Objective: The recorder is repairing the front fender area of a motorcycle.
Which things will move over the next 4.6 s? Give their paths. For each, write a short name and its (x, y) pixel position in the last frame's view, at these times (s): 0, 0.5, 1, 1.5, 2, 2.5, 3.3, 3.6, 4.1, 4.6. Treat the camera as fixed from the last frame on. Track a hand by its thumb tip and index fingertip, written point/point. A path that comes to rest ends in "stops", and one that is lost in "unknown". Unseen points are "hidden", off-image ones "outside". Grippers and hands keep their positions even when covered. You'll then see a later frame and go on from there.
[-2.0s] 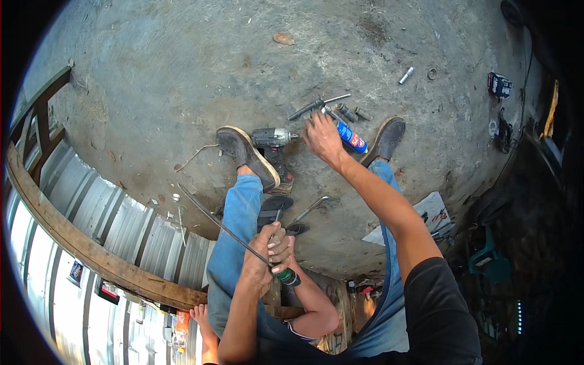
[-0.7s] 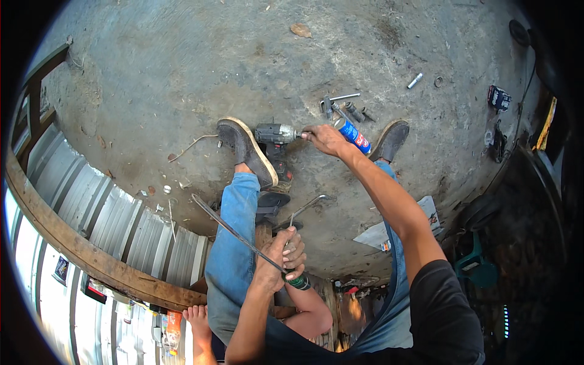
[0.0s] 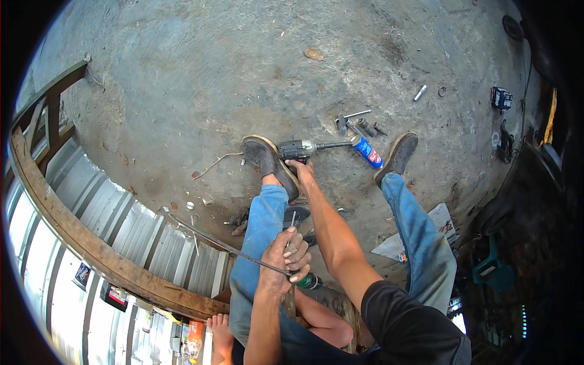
cordless impact wrench: (296, 152) (327, 157) hidden hidden hidden hidden hidden hidden hidden hidden
long socket extension: (334, 144) (386, 149) hidden hidden hidden hidden hidden hidden hidden hidden
long green-handled screwdriver: (255, 261) (253, 268) outside hidden hidden hidden hidden hidden hidden hidden
metal hex key: (293, 221) (272, 240) hidden hidden hidden hidden hidden hidden hidden hidden
left hand: (290, 228)/(283, 255) (271, 246)/(267, 273) unknown
right hand: (287, 161)/(296, 158) (316, 167)/(337, 157) unknown

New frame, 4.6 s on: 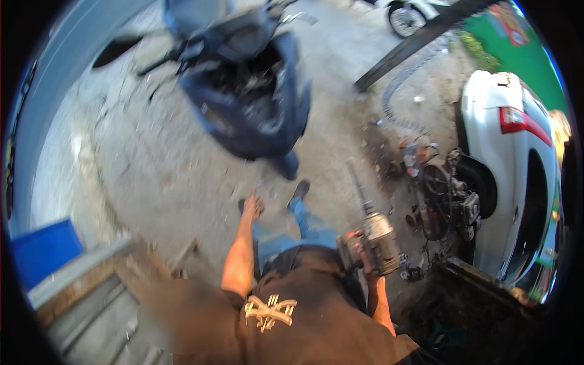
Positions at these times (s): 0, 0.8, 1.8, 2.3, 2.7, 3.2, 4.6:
cordless impact wrench: (380, 244) (378, 192) (364, 191) (368, 191) (371, 195) (363, 185) (294, 170)
long socket extension: (359, 185) (352, 136) (339, 135) (336, 135) (333, 141) (324, 142) (264, 121)
handful of small bolts and clips: hidden (270, 170) (299, 162) (304, 164) (306, 141) (306, 144) (252, 118)
left hand: (253, 190)/(254, 201) (262, 161)/(273, 153) (291, 141)/(301, 148) (292, 144)/(302, 144) (298, 127)/(304, 121) (299, 124)/(304, 116) (250, 98)/(257, 97)
right hand: (361, 258)/(359, 249) (371, 202)/(374, 191) (357, 206)/(359, 181) (355, 201)/(358, 181) (354, 204)/(354, 184) (356, 197)/(356, 178) (279, 174)/(285, 165)

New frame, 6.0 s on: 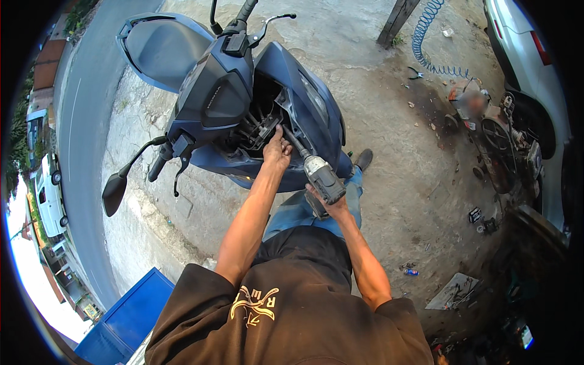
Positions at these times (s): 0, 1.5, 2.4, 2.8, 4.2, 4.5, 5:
cordless impact wrench: (324, 182) (327, 177) (329, 170) (345, 171) (315, 201) (310, 199) (311, 194)
long socket extension: (296, 142) (294, 141) (294, 137) (307, 135) (280, 139) (274, 142) (275, 141)
left hand: (278, 124)/(278, 134) (276, 129)/(276, 140) (260, 162)/(265, 160) (253, 171)/(266, 154) (296, 180)/(317, 168) (288, 181)/(311, 171) (294, 176)/(314, 169)
right hand: (307, 188)/(311, 182) (310, 187)/(314, 181) (316, 180)/(320, 173) (332, 181)/(333, 175) (309, 207)/(313, 191) (305, 207)/(311, 191) (313, 206)/(314, 186)

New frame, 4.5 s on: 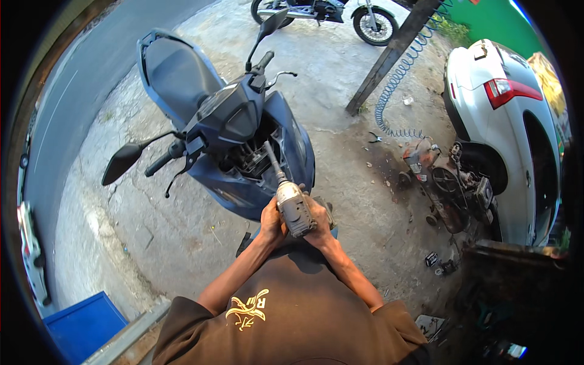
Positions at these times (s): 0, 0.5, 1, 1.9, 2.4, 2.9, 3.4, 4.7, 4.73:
cordless impact wrench: (295, 209) (295, 206) (292, 209) (319, 202) (311, 202) (303, 207) (309, 221) (296, 214) (295, 214)
long socket extension: (274, 160) (274, 160) (265, 163) (293, 146) (302, 146) (288, 155) (275, 184) (268, 186) (267, 186)
left hand: (279, 193)/(297, 188) (284, 190)/(300, 186) (278, 192)/(295, 188) (277, 183)/(286, 189) (288, 189)/(291, 204) (269, 181)/(272, 185) (258, 171)/(258, 178) (259, 177)/(251, 175) (259, 177)/(251, 175)
right hand: (290, 216)/(297, 202) (296, 217)/(299, 199) (292, 218)/(294, 197) (300, 207)/(306, 199) (297, 205)/(303, 198) (290, 214)/(296, 202) (299, 229)/(301, 218) (282, 225)/(285, 218) (282, 225)/(285, 218)

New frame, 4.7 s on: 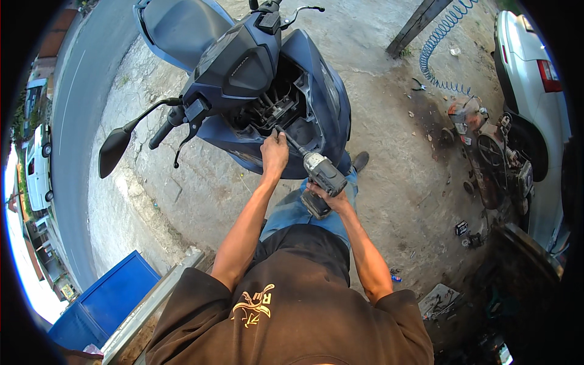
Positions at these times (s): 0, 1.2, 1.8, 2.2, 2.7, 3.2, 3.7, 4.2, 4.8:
cordless impact wrench: (324, 175) (322, 176) (317, 177) (326, 167) (372, 204) (371, 209) (360, 199) (354, 198) (354, 198)
long socket extension: (292, 141) (289, 141) (287, 139) (290, 136) (362, 158) (379, 191) (360, 180) (352, 181) (352, 181)
handful of small bolts and clips: hidden hidden hidden hidden (284, 212) (311, 193) (304, 172) (292, 172) (277, 162)
left hand: (282, 132)/(273, 129) (281, 139)/(285, 141) (284, 146)/(285, 142) (279, 160)/(286, 157) (279, 204)/(285, 205) (305, 186)/(314, 188) (301, 164)/(310, 166) (291, 164)/(298, 168) (276, 155)/(281, 156)
right hand: (308, 188)/(312, 179) (310, 185)/(315, 183) (318, 185)/(317, 169) (318, 177)/(321, 170) (358, 205)/(363, 199) (371, 215)/(377, 206) (364, 204)/(365, 194) (306, 181)/(305, 175) (283, 165)/(284, 161)

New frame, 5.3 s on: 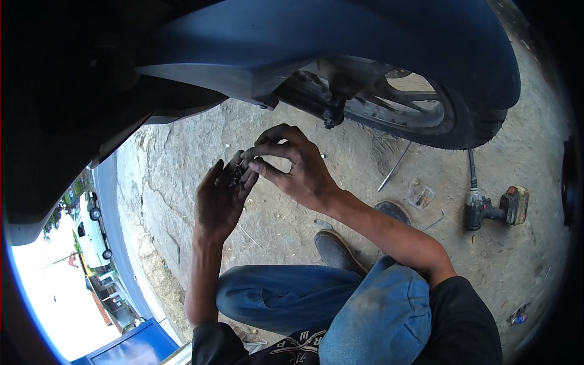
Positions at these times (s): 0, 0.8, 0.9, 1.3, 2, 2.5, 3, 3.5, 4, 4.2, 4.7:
handful of small bolts and clips: (235, 178) (253, 190) (251, 189) (250, 191) hidden hidden hidden hidden hidden hidden hidden
small dark fastener: hidden hidden (257, 165) (271, 150) (256, 185) (247, 186) (223, 180) hidden hidden hidden hidden
left hand: (218, 165)/(240, 154) (234, 172)/(262, 171) (231, 170)/(262, 169) (228, 171)/(260, 171) (229, 177)/(238, 201) (236, 184)/(249, 197) (210, 180)/(226, 199) (174, 202)/(185, 218) (183, 198)/(192, 214) stops
right hand: (257, 169)/(252, 159) (263, 178)/(259, 169) (263, 169)/(259, 163) (278, 150)/(268, 142) (262, 188)/(251, 179) (254, 192)/(247, 181) (236, 178)/(231, 174) (190, 109)/(199, 87) (236, 96)/(201, 99) (229, 96)/(196, 100) (229, 90)/(198, 92)

